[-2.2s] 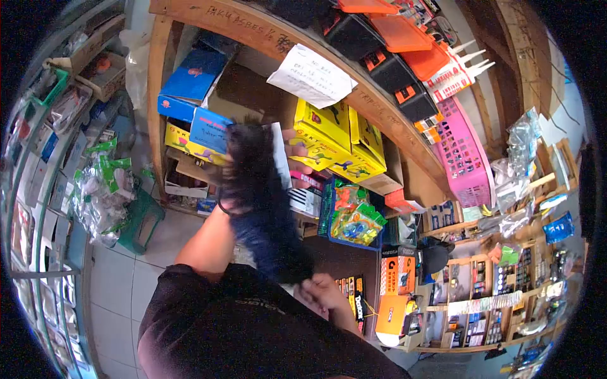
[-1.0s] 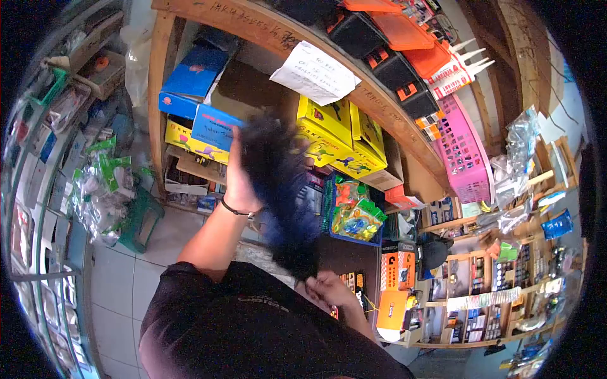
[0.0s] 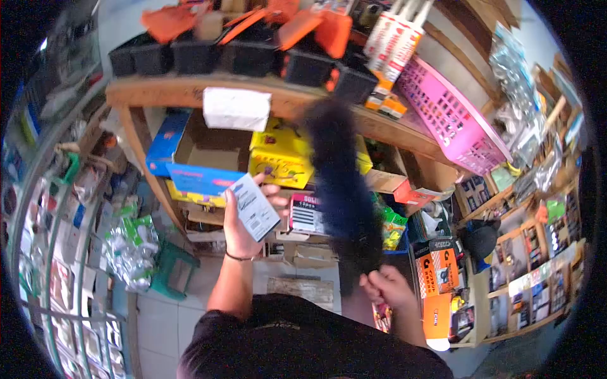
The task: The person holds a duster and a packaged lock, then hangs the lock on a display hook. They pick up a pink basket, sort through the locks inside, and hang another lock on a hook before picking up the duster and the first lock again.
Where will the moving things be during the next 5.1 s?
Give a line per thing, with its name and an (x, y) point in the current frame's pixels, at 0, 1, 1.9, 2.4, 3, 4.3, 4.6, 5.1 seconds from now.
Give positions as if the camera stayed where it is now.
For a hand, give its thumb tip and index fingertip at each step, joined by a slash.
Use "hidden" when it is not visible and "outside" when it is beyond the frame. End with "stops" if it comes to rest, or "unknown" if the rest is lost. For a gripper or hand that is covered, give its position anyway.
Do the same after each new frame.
black feather duster with pink handle: (345, 199) (423, 111) (415, 111) stops
padlock on orange card: (253, 207) (329, 238) outside hidden hidden hidden hidden hidden
left hand: (224, 192)/(263, 176) (335, 241)/(326, 217) (429, 42)/outside unknown
right hand: (371, 274)/(366, 285) (430, 129)/(419, 116) (487, 78)/(506, 33) unknown

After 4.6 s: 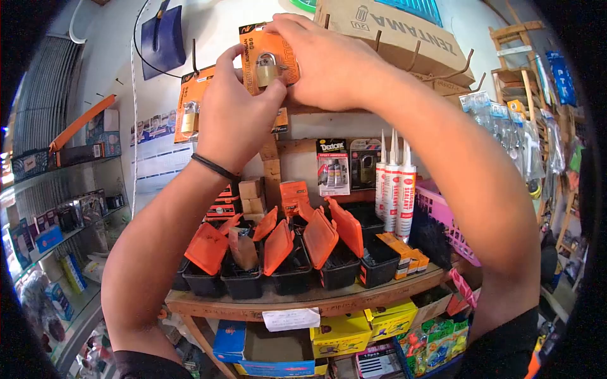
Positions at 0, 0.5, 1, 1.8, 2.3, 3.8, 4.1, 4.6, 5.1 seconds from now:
padlock on orange card: (268, 62) (266, 94) (265, 111) (271, 107) (271, 107) (271, 107) hidden hidden hidden
left hand: (279, 82)/(242, 53) (271, 118)/(252, 107) (276, 220)/(262, 203) (332, 267)/(311, 255) (454, 238)/(446, 241) (478, 337)/(503, 314) (468, 217)/(486, 202) (465, 208)/(457, 208) (451, 209)/(448, 210)
right hand: (292, 79)/(278, 25) (281, 125)/(273, 78) (280, 134)/(266, 91) (282, 153)/(283, 122) (439, 173)/(435, 164) (509, 192)/(505, 184) (481, 180)/(471, 167) (468, 214)/(465, 216) (463, 221)/(463, 222)

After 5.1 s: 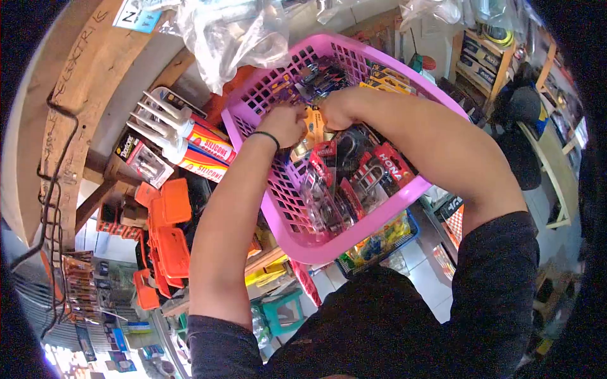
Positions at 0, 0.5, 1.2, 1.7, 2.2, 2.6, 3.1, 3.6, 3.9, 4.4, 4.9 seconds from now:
black feather duster with pink handle: (302, 275) (302, 275) (302, 275) (302, 275) (302, 275) (302, 275) (302, 275) (302, 275) (302, 275) (288, 297) (295, 352)
padlock on orange card: (303, 144) (300, 145) (301, 145) (247, 163) (227, 353) (238, 377) (238, 370) (255, 367) (309, 361) (322, 368) (273, 345)
left hand: (301, 121)/(303, 115) (300, 121)/(301, 114) (308, 119)/(304, 113) (221, 173)/(218, 171) (217, 360)/(211, 356) outside (228, 373)/(227, 372) (245, 369)/(245, 367) (299, 359)/(299, 359) (311, 369)/(323, 359) (266, 355)/(267, 346)
right hand: (331, 133)/(337, 124) (323, 113)/(318, 106) (320, 110)/(318, 107) (406, 126)/(384, 104) (350, 302)/(340, 294) (309, 364)/(300, 358) outside outside (347, 322)/(343, 308) (322, 302)/(313, 300) (353, 355)/(359, 351)

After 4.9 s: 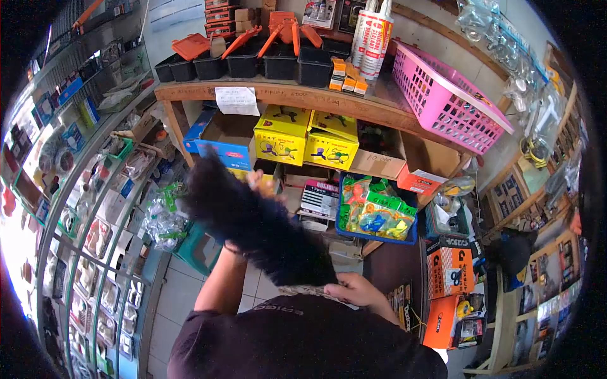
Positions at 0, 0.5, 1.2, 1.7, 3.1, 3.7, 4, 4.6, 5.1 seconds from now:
black feather duster with pink handle: (261, 230) (289, 219) (367, 134) (392, 77) (451, 86) (432, 145) (369, 220) (354, 232) (360, 225)
padlock on orange card: (263, 185) (297, 162) (449, 58) hidden hidden (533, 138) (391, 187) (362, 206) (371, 210)
left hand: (234, 193)/(256, 179) (268, 157)/(306, 150) (419, 33)/(485, 84) unknown
right hand: (329, 287)/(331, 293) (344, 285)/(342, 293) (394, 248)/(393, 252) (427, 225)/(422, 214) (425, 245)/(420, 230) (395, 266)/(389, 253) (383, 287)/(383, 293) (369, 300)/(373, 305) (372, 294)/(376, 299)

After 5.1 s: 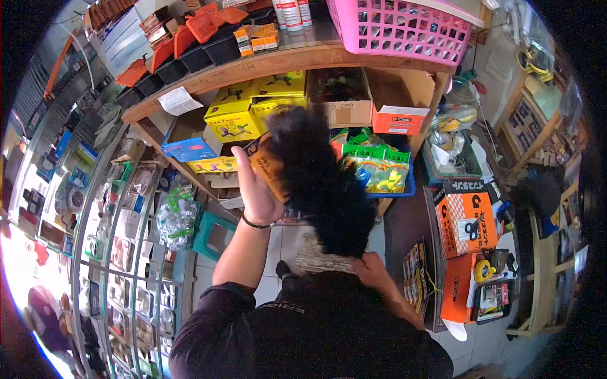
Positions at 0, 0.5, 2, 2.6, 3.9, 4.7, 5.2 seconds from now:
black feather duster with pink handle: (322, 185) (307, 185) (279, 221) (291, 200) (280, 211) (281, 200) (258, 170)
padlock on orange card: (267, 166) (254, 157) (285, 151) (262, 138) (279, 142) (208, 152) (182, 157)
left hand: (223, 147)/(275, 125) (228, 136)/(281, 121) (226, 140)/(305, 129) (215, 142)/(287, 129) (237, 134)/(298, 127) (198, 148)/(242, 123) (155, 153)/(183, 131)
right hand: (349, 262)/(358, 267) (340, 261)/(349, 267) (343, 267)/(349, 267) (341, 263)/(347, 264) (340, 257)/(349, 261) (320, 259)/(334, 265) (279, 245)/(291, 252)

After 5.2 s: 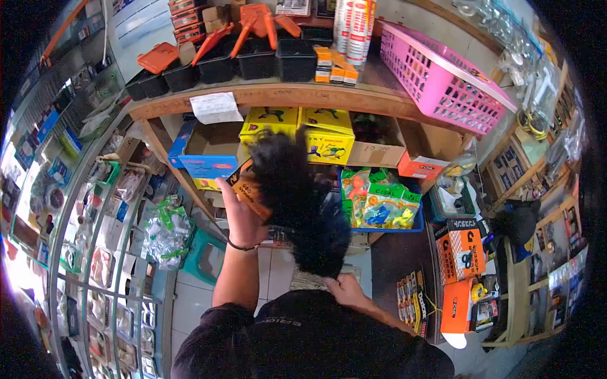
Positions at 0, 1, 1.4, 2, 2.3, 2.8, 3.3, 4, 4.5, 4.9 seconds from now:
black feather duster with pink handle: (302, 204) (261, 225) (282, 212) (252, 248) (256, 251) (253, 245) (250, 238) (266, 215) (272, 218) (266, 240)
padlock on orange card: (249, 188) (230, 180) (220, 201) (214, 206) (222, 210) (202, 211) (205, 207) (198, 217) (207, 213) (222, 201)
left hand: (210, 176)/(249, 153) (203, 175)/(244, 167) (197, 192)/(218, 172) (192, 207)/(223, 192) (203, 212)/(235, 201) (180, 222)/(202, 200) (181, 213)/(203, 193) (180, 210)/(199, 190) (193, 205)/(214, 186) (202, 200)/(226, 183)
right hand: (325, 281)/(333, 286) (306, 282)/(318, 287) (308, 287)/(323, 291) (304, 298)/(321, 299) (305, 301)/(320, 305) (290, 301)/(303, 302) (286, 296)/(304, 299) (295, 286)/(310, 294) (304, 281)/(321, 290) (304, 291)/(320, 292)

